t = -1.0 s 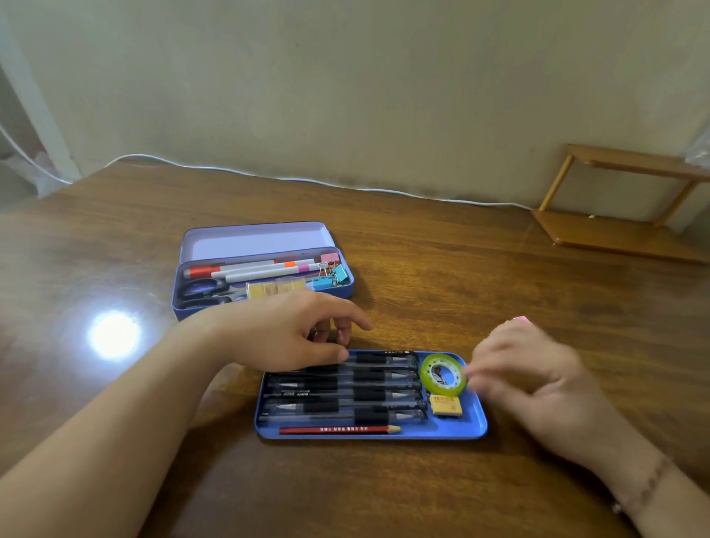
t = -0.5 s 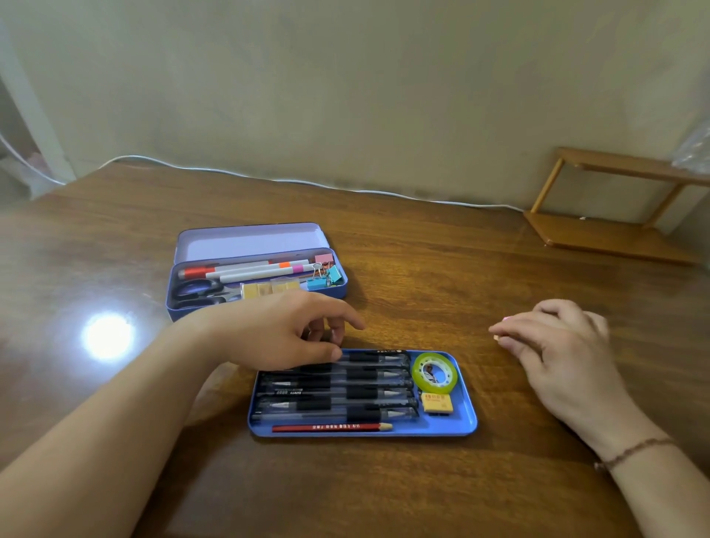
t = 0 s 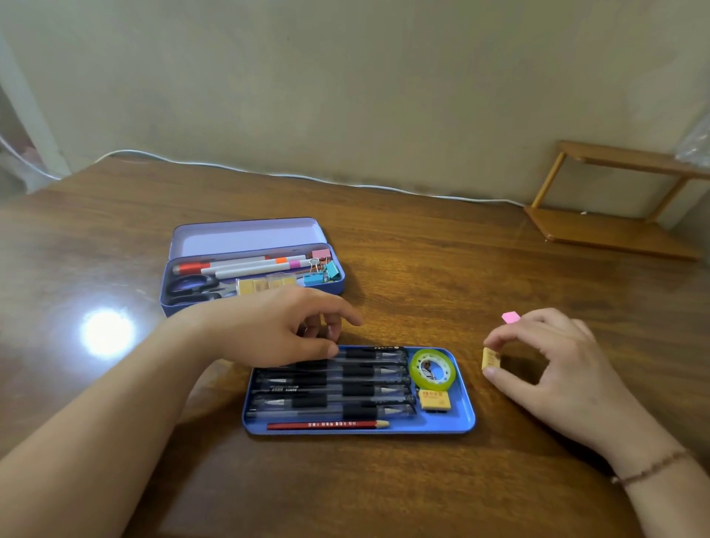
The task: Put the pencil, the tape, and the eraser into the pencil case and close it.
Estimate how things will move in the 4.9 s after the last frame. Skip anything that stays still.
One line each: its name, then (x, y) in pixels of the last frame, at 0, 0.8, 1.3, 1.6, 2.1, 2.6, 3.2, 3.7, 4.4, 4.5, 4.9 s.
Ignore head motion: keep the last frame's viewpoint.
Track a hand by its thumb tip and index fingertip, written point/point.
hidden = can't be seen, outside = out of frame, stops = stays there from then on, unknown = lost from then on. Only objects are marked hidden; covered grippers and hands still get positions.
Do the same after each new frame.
yellow eraser: (490, 359) (459, 412) (461, 415) (461, 410) (461, 410) (461, 410) (461, 410) (461, 410) (461, 410) (461, 410) (443, 376)
pink eraser with letter A: (510, 317) (510, 317) (510, 317) (510, 317) (510, 317) (490, 361) (438, 416) (443, 420) (461, 425) (461, 425) (433, 390)
blue pencil case tray with pens: (359, 390) (359, 390) (359, 390) (359, 390) (359, 390) (359, 390) (359, 390) (359, 390) (378, 398) (382, 397) (353, 369)
left hand: (341, 344)/(367, 320) (339, 345)/(367, 321) (339, 345)/(366, 320) (340, 345)/(366, 321) (340, 346)/(366, 322) (340, 345)/(366, 322) (340, 345)/(364, 321) (340, 346)/(365, 323) (303, 478)/(349, 324) (306, 479)/(344, 328) (274, 425)/(287, 291)
right hand: (484, 379)/(486, 352) (461, 426)/(452, 416) (462, 437)/(445, 417) (498, 330)/(495, 299) (506, 329)/(492, 312) (482, 369)/(478, 358) (432, 434)/(430, 412) (439, 439)/(436, 426) (461, 459)/(448, 314) (463, 457)/(451, 311) (437, 420)/(418, 280)

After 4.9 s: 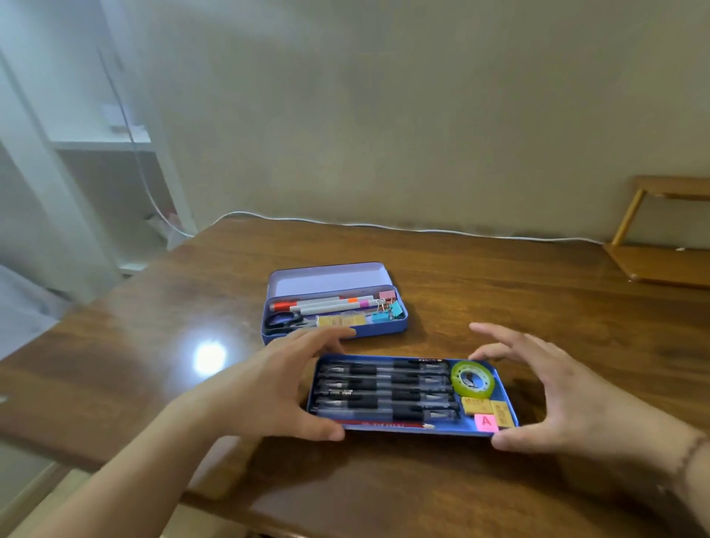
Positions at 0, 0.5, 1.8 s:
yellow eraser: (501, 414) (409, 312) (394, 307)
pink eraser with letter A: (486, 423) (393, 314) (384, 313)
blue pencil case tray with pens: (410, 396) (339, 306) (334, 306)
left hand: (345, 437)/(356, 326) (286, 340)/(293, 271) (287, 331)/(288, 275)
right hand: (488, 449)/(469, 319) (393, 329)/(384, 251) (382, 329)/(373, 262)

